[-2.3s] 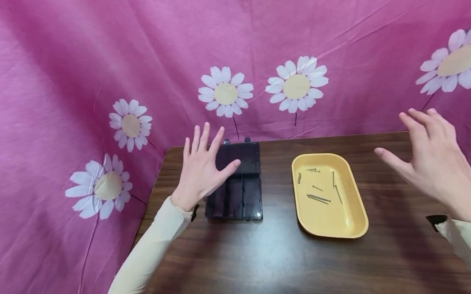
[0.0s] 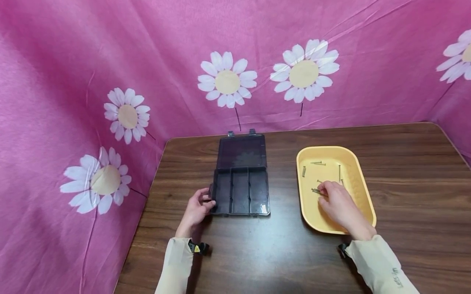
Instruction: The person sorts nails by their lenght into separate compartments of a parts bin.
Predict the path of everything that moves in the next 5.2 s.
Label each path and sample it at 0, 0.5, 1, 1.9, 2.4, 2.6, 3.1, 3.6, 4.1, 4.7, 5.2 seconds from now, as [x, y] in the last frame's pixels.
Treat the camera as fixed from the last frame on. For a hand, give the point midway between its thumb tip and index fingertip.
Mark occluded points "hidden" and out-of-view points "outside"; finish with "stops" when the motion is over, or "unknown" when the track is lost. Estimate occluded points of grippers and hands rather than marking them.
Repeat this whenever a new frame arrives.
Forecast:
long steel nail: [316, 192] [316, 192] [317, 197] [320, 202] [322, 198] [323, 196] [330, 191] [329, 184] [328, 181] [314, 176] [292, 175]
right hand: [328, 195] [329, 195] [327, 198] [330, 207] [331, 202] [333, 201] [338, 196] [336, 187] [335, 179] [322, 173] [300, 172]

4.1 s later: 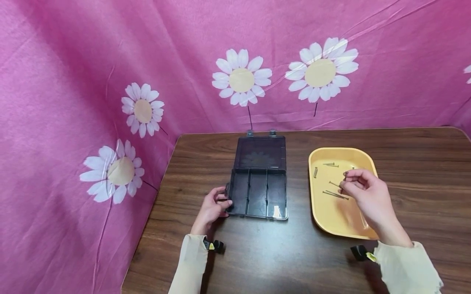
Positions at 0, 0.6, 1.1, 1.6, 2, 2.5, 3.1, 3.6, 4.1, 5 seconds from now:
long steel nail: [343, 183] [330, 177] [307, 175] [286, 178] [282, 181] [279, 182] [275, 181] [274, 180] [273, 181] [275, 190]
right hand: [350, 182] [337, 175] [313, 173] [291, 177] [288, 180] [286, 183] [283, 182] [283, 183] [282, 182] [291, 177]

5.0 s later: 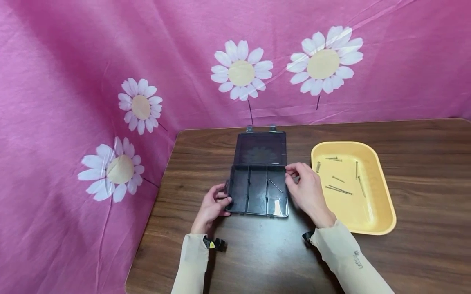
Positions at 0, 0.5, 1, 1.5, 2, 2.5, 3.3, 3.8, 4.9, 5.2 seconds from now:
long steel nail: [340, 189] [340, 189] [340, 189] [340, 189] [340, 189] [340, 189] [340, 189] [334, 190] [343, 178] [344, 175]
right hand: [294, 173] [317, 162] [346, 154] [354, 162] [350, 180] [349, 189] [350, 193] [347, 195] [352, 184] [352, 179]

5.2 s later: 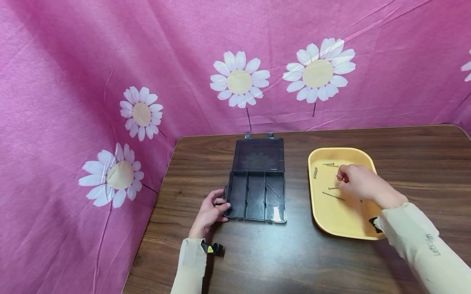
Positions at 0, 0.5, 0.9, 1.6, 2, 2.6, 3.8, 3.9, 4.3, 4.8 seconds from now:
long steel nail: [339, 179] [340, 172] [337, 171] [327, 170] [322, 169] [312, 172] [281, 182] [280, 183] [277, 187] [275, 191]
right hand: [347, 184] [350, 179] [345, 177] [335, 173] [330, 172] [318, 172] [288, 183] [287, 184] [286, 187] [283, 191]

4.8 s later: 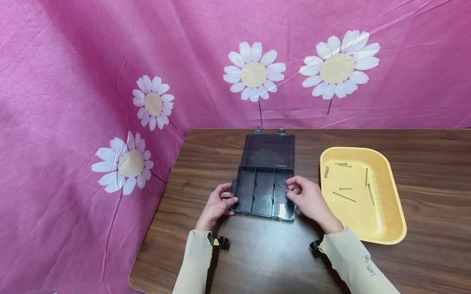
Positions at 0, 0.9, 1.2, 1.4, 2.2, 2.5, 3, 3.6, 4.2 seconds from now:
right hand: [294, 189] [290, 190] [290, 191] [290, 191] [293, 189] [297, 186] [315, 177] [344, 174] [352, 186]

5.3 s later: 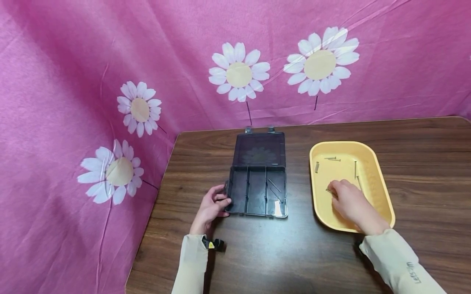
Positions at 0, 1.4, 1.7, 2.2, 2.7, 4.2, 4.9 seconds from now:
long steel nail: [330, 191] [332, 199] [332, 200] [333, 199] [333, 199] [341, 182] [332, 173]
right hand: [339, 195] [343, 205] [343, 205] [343, 205] [343, 205] [347, 181] [338, 168]

